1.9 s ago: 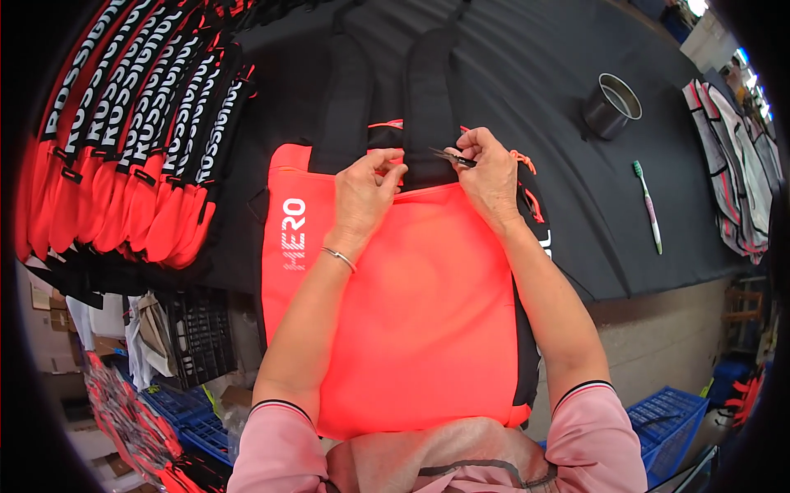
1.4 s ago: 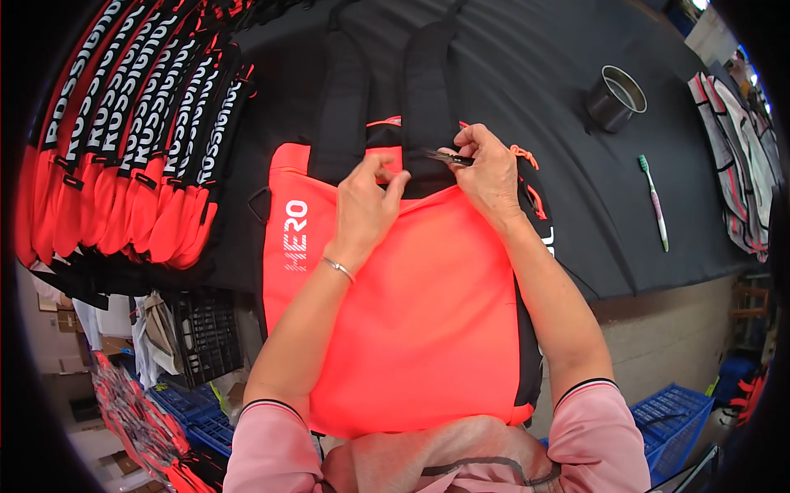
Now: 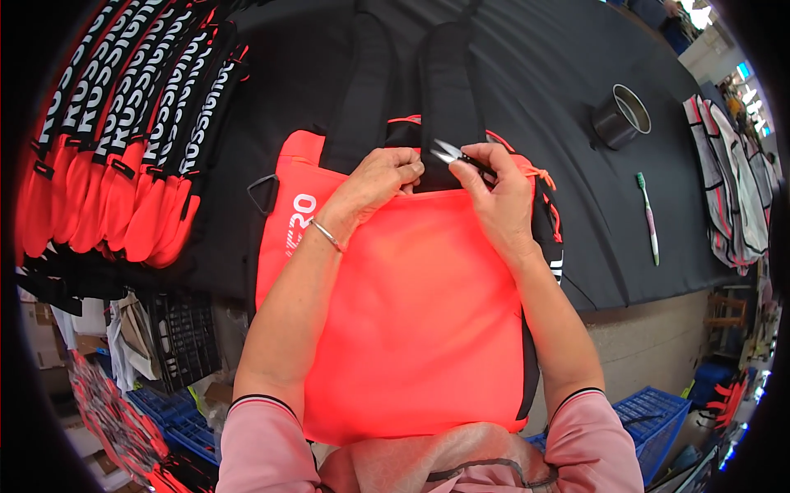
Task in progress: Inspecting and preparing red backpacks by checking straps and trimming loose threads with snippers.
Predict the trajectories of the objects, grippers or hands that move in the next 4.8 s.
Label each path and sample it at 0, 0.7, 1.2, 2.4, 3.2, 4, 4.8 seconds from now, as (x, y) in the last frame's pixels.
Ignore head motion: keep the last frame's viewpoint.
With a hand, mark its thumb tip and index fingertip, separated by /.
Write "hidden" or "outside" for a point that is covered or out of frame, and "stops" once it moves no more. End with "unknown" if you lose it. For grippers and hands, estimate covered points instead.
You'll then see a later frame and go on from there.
black thread snippers: (462, 158) (445, 149) (439, 146) (438, 145) (470, 132) (445, 157) (422, 180)
left hand: (425, 166)/(419, 180) (422, 169)/(416, 178) (422, 171)/(414, 182) (422, 168)/(416, 180) (421, 150)/(420, 172) (426, 146)/(420, 174) (411, 146)/(419, 163)
right hand: (454, 167)/(465, 159) (454, 153)/(458, 138) (449, 156)/(445, 137) (447, 151)/(448, 134) (472, 139)/(483, 132) (449, 162)/(468, 153) (442, 163)/(441, 161)

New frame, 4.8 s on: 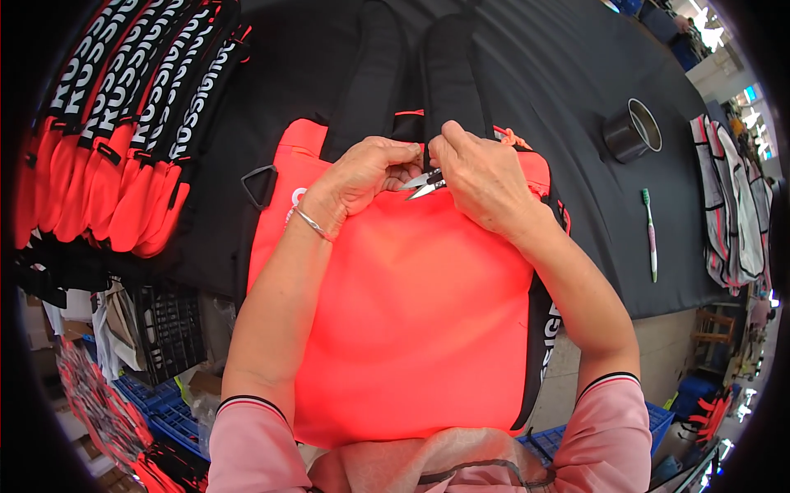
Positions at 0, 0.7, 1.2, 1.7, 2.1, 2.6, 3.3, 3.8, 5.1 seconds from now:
black thread snippers: (427, 181) (470, 161) (462, 164) (490, 141) (496, 146) (488, 149) (477, 153) (474, 158) (412, 125)
left hand: (418, 144)/(424, 163) (438, 149)/(428, 174) (435, 146)/(423, 175) (423, 162)/(415, 174) (419, 202)/(408, 187) (415, 187)/(413, 182) (411, 184)/(414, 183) (397, 184)/(393, 182) (487, 331)/(472, 333)
right hand: (449, 165)/(448, 163) (475, 172)/(487, 157) (464, 168)/(480, 161) (474, 153)/(488, 144) (478, 146)/(498, 137) (480, 152)/(494, 141) (481, 156)/(488, 144) (465, 168)/(482, 147) (414, 124)/(425, 117)

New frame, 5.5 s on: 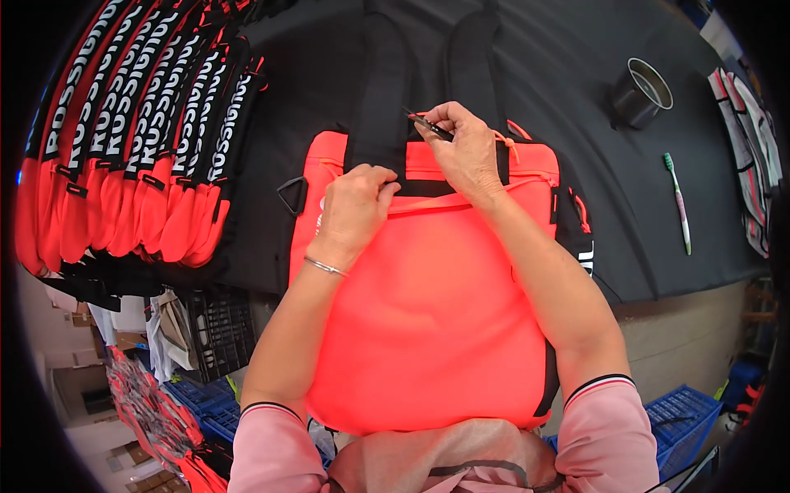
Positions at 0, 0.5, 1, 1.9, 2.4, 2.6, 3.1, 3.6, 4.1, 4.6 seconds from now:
black thread snippers: (431, 126) (427, 126) (414, 130) (407, 174) (468, 74) (440, 100) (435, 136) (433, 153) (427, 156) (553, 73)
left hand: (395, 185)/(392, 180) (368, 175)/(364, 172) (382, 182)/(375, 181) (381, 182)/(375, 185) (509, 304)/(513, 251) (524, 395)/(548, 346) (323, 207)/(331, 197) (341, 189)/(344, 181) (349, 215)/(338, 214) (350, 194)/(338, 159)
right hand: (420, 125)/(430, 123) (422, 130)/(429, 124) (404, 144)/(417, 135) (409, 183)/(417, 164) (442, 86)/(445, 91) (421, 106)/(427, 112) (430, 135)/(436, 133) (444, 154)/(435, 146) (444, 156)/(433, 148) (525, 54)/(516, 64)

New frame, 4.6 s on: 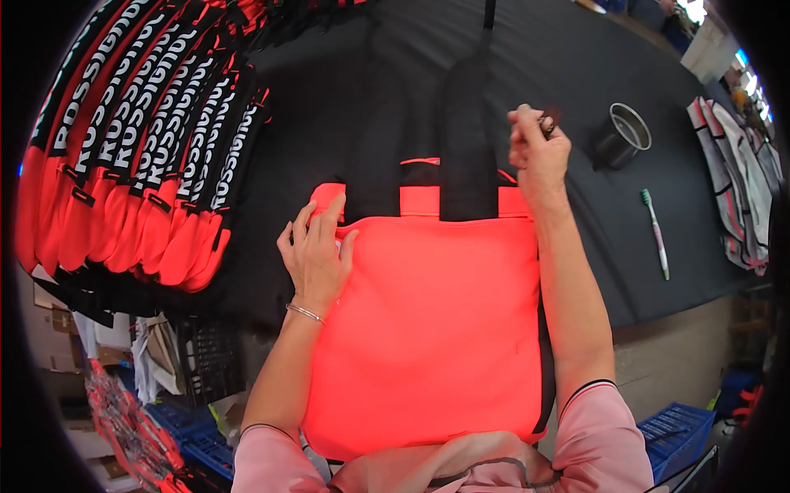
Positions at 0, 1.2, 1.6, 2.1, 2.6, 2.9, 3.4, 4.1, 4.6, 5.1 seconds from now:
red and black HERO backpack: (426, 318) (425, 390) (426, 360) (426, 349) (420, 344) (422, 346) (431, 347) (422, 358) (412, 366) (405, 375)
black thread snippers: (547, 124) (527, 312) (473, 328) (491, 385) (481, 380) (489, 379) (530, 350) (452, 393) (458, 396) (403, 465)
left hand: (352, 232)/(344, 199) (483, 374)/(484, 336) (452, 395)/(453, 381) (456, 381)/(459, 367) (458, 380)/(462, 367) (458, 383)/(463, 368) (400, 440)/(413, 441) (401, 458)/(381, 463) (415, 454)/(413, 424) (421, 462)/(418, 432)
right hand: (522, 106)/(514, 115) (489, 310)/(501, 304) (451, 347)/(444, 341) (485, 393)/(497, 379) (483, 385)/(495, 378) (489, 383)/(495, 379) (505, 366)/(531, 336) (446, 397)/(459, 373) (435, 394)/(447, 368) (418, 457)/(409, 447)

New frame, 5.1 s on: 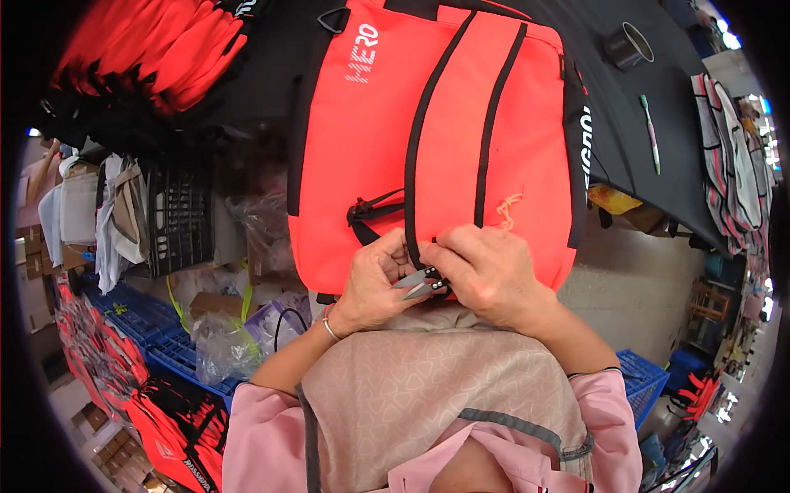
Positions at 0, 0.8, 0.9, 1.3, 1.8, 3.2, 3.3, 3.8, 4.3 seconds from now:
red and black HERO backpack: (438, 154) (435, 157) (435, 157) (439, 160) (440, 163) (445, 141) (443, 136) (442, 140) (445, 124)
black thread snippers: (426, 282) (480, 190) (481, 189) (482, 191) (476, 198) (511, 167) (559, 107) (461, 40) (474, 18)
left hand: (443, 282)/(441, 240) (421, 255)/(414, 235) (417, 252)/(415, 245) (421, 255)/(423, 240) (421, 231)/(414, 226) (436, 251)/(430, 244) (459, 280)/(455, 269) (482, 201)/(458, 205) (405, 70)/(400, 56)
right hand: (443, 270)/(436, 251) (458, 193)/(484, 151) (458, 192)/(484, 150) (461, 193)/(483, 152) (454, 203)/(476, 157) (503, 192)/(515, 161) (529, 111)/(547, 89) (454, 29)/(460, 35) (463, 17)/(468, 31)

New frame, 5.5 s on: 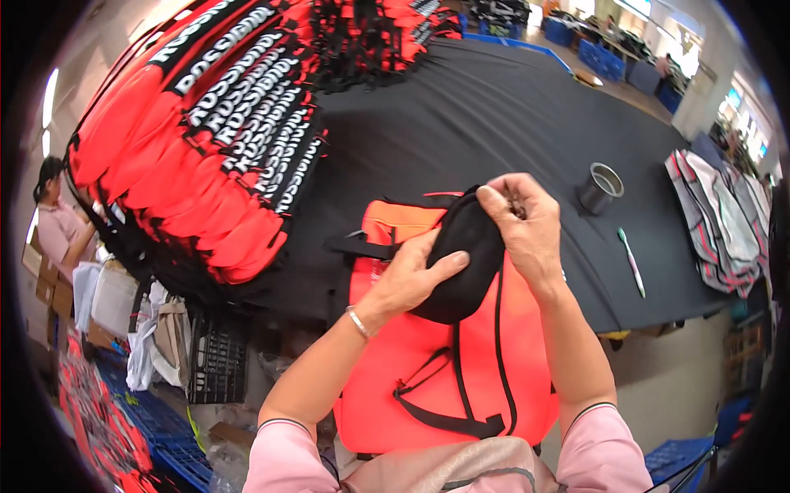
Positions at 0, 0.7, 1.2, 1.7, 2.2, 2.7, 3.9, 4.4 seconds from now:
red and black HERO backpack: (444, 323) (453, 328) (454, 328) (452, 335) (440, 346) (459, 331) (450, 344) (446, 343)
black thread snippers: (515, 205) (495, 291) (487, 325) (483, 332) (489, 354) (439, 355) (464, 339) (492, 400)
left hand: (469, 256)/(474, 233) (456, 331)/(452, 312) (458, 334)/(461, 318) (455, 350)/(458, 332) (385, 419)/(378, 397) (369, 435)/(370, 411) (440, 418)/(442, 397) (454, 420)/(451, 411)
right hand: (482, 189)/(491, 191) (501, 290)/(490, 293) (485, 325)/(492, 322) (485, 329)/(493, 331) (468, 354)/(473, 338) (414, 364)/(440, 328) (450, 348)/(465, 311) (486, 408)/(500, 391)

